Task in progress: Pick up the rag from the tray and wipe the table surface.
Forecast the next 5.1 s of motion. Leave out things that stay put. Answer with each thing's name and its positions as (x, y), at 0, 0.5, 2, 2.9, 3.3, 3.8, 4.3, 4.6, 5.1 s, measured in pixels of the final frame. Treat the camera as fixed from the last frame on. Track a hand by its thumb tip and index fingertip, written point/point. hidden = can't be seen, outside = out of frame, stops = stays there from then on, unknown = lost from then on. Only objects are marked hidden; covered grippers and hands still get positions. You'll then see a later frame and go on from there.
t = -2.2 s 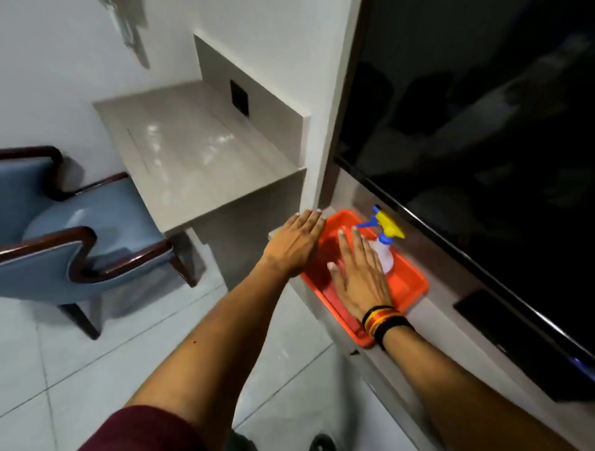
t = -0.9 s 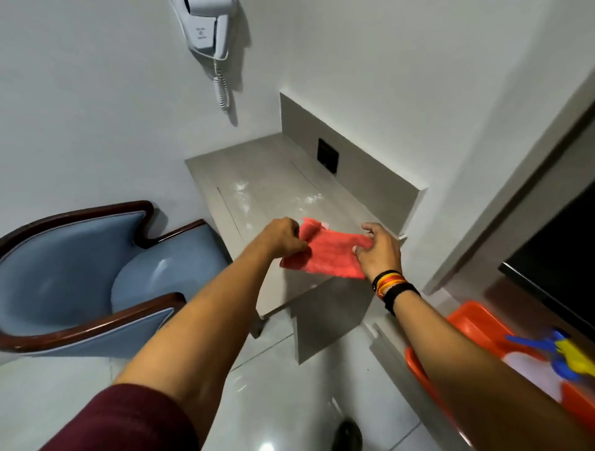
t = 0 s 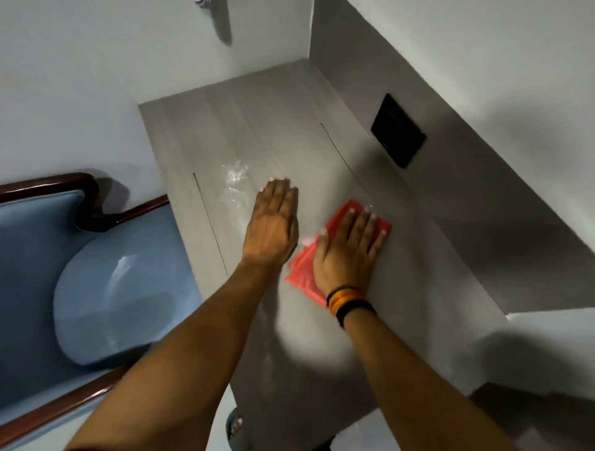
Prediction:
red cloth rag: (337, 253) (352, 236) (422, 284) (322, 128) (313, 104) (312, 105) (314, 118) (320, 138) (323, 142)
right hand: (323, 234)/(353, 215) (350, 230)/(379, 212) (421, 274)/(441, 248) (317, 131)/(325, 114) (307, 105)/(314, 89) (308, 110)/(317, 94) (312, 122)/(324, 107) (316, 141)/(322, 122) (321, 147)/(327, 129)

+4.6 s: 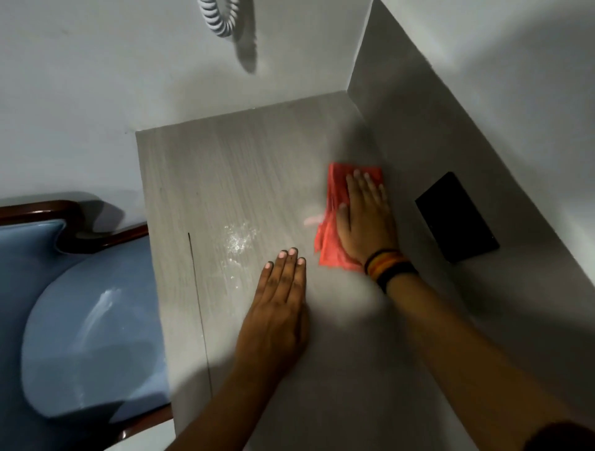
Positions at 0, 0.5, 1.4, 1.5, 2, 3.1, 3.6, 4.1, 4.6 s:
red cloth rag: (351, 216) (353, 221) (333, 186) (321, 159) (270, 188) (196, 288) (174, 168) (180, 195) (216, 409)
left hand: (298, 299)/(297, 260) (299, 299)/(298, 261) (300, 300)/(298, 258) (300, 301)/(298, 258) (301, 193)/(286, 159) (211, 266)/(192, 233) (192, 152)/(183, 138) (193, 180)/(181, 157) (232, 376)/(216, 331)
right hand: (344, 206)/(353, 178) (348, 216)/(358, 189) (328, 175)/(328, 150) (313, 155)/(320, 131) (321, 180)/(326, 159) (319, 176)/(329, 156) (320, 175)/(327, 155) (321, 175)/(330, 153) (318, 179)/(326, 161)

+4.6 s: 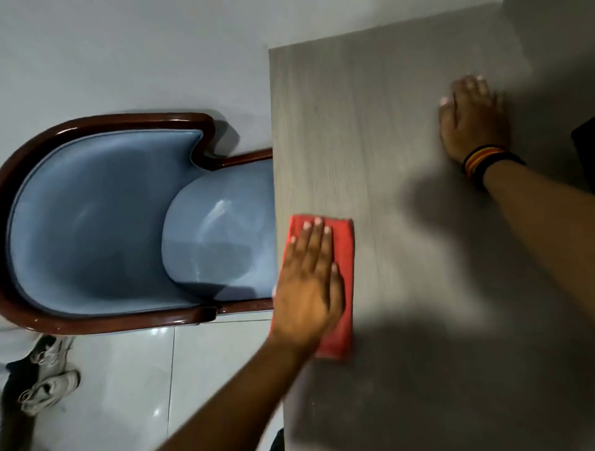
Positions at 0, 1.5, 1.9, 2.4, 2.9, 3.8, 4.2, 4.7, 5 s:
red cloth rag: (316, 286) (313, 389) (300, 190) (298, 250) (293, 95) (315, 96) (324, 94) (317, 85) (303, 102)
left hand: (333, 264)/(324, 227) (332, 374)/(323, 324) (308, 177)/(295, 147) (310, 228)/(297, 192) (303, 82)/(291, 58) (325, 81)/(334, 55) (346, 76)/(348, 56) (330, 68)/(344, 49) (321, 91)/(325, 68)
right hand: (448, 103)/(459, 87) (458, 307)/(478, 274) (458, 305)/(481, 272) (348, 157)/(366, 138) stops

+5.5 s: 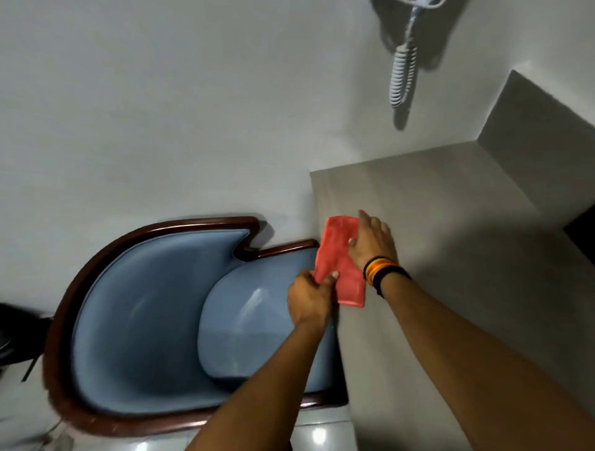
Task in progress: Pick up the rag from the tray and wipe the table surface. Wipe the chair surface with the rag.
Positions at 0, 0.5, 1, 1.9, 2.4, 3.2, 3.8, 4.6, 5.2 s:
red cloth rag: (341, 260) (260, 337) (282, 317) (313, 291) (286, 345) (252, 312) (244, 304) (233, 344) (131, 389)
left hand: (337, 269)/(323, 285) (252, 355)/(244, 354) (224, 299)/(223, 293) (222, 305)/(219, 289) (222, 305)/(219, 289) (218, 305)/(218, 289) (251, 299)/(246, 284) (220, 338)/(204, 328) (113, 320)/(127, 313)
right hand: (351, 241)/(363, 216) (274, 309)/(274, 288) (273, 309)/(286, 291) (309, 277)/(318, 266) (278, 351)/(276, 328) (239, 307)/(241, 289) (267, 301)/(276, 289) (244, 346)/(251, 329) (122, 366)/(131, 386)

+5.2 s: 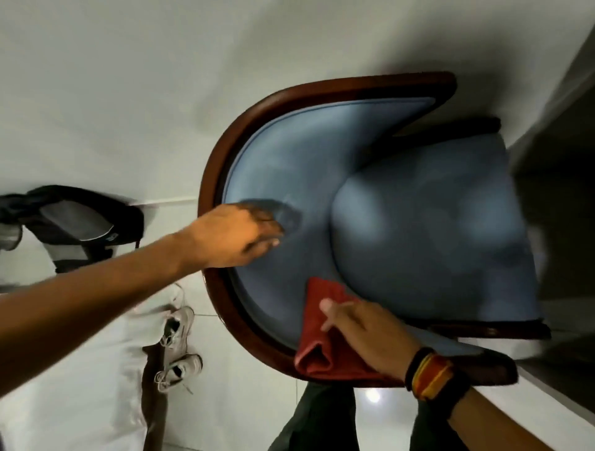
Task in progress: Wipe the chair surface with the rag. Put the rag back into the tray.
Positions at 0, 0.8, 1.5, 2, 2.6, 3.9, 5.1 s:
red cloth rag: (337, 335) (276, 227) (276, 235) (296, 186) (321, 191) (401, 297) hidden
left hand: (277, 239)/(287, 228) (227, 232)/(259, 214) (228, 236)/(261, 221) (226, 238)/(254, 229) (227, 239)/(255, 228) (365, 253)/(379, 240) unknown
right hand: (322, 308)/(325, 325) (264, 224)/(289, 203) (267, 237)/(282, 210) (281, 190)/(308, 170) (312, 190)/(318, 200) (406, 333)/(426, 307) unknown

